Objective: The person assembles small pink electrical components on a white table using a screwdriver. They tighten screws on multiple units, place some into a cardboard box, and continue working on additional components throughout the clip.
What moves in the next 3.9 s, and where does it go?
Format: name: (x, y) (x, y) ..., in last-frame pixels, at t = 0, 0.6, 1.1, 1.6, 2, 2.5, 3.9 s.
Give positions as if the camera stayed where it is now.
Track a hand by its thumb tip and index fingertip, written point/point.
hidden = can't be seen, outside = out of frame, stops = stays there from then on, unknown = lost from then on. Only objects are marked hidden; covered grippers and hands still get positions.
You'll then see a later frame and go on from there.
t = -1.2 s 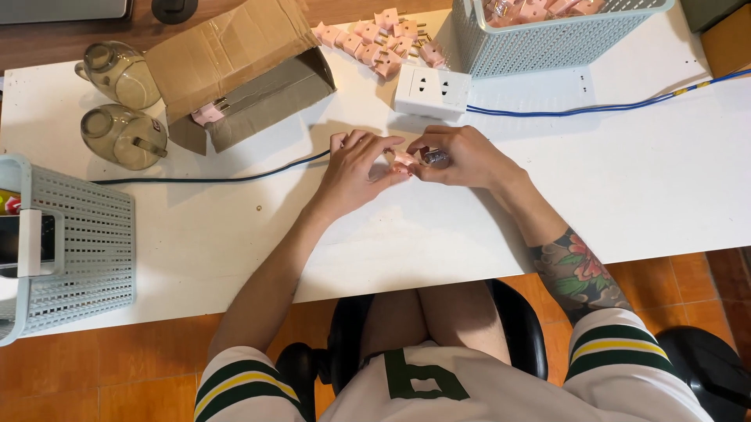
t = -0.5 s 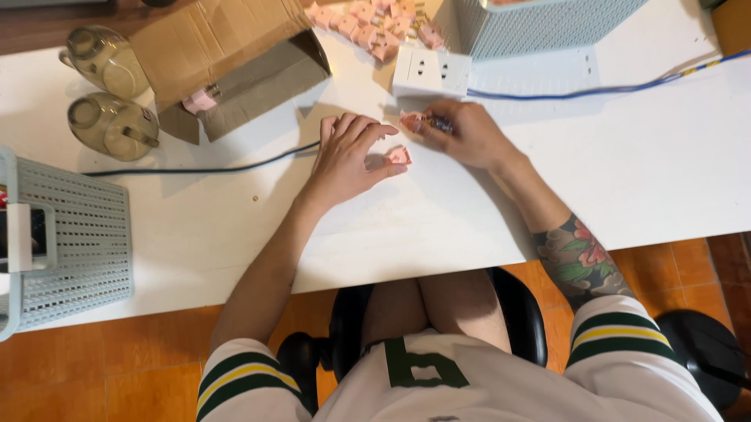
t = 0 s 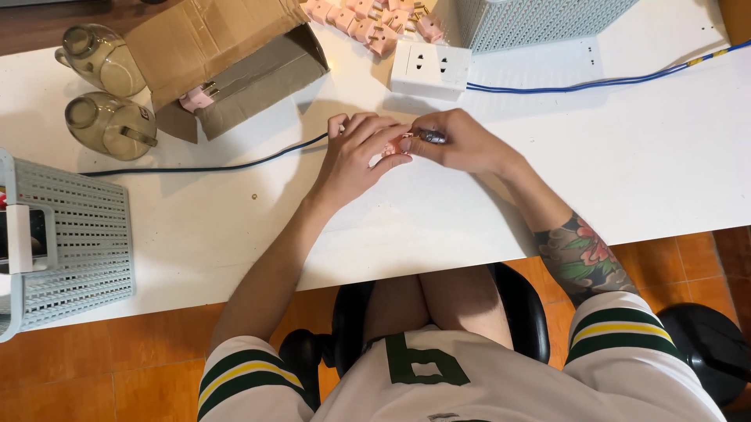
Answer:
small screwdriver: (429, 136) (428, 137) (433, 102) (442, 92) (422, 116) (413, 125) (402, 137)
pink plug body with brass pins: (400, 141) (374, 129) (392, 154) (394, 153) (393, 152) (394, 152) (399, 154)
pink plug cover: (391, 151) (402, 144) (406, 129) (406, 129) (406, 129) (406, 129) hidden
left hand: (411, 160)/(409, 125) (389, 141)/(380, 117) (404, 168)/(399, 142) (403, 160)/(394, 149) (402, 160)/(394, 149) (403, 158)/(390, 152) (401, 153)/(395, 147)
right hand: (401, 146)/(411, 153) (407, 154)/(407, 132) (420, 111)/(415, 89) (440, 96)/(438, 76) (424, 118)/(423, 97) (413, 125)/(413, 108) (408, 134)/(397, 137)

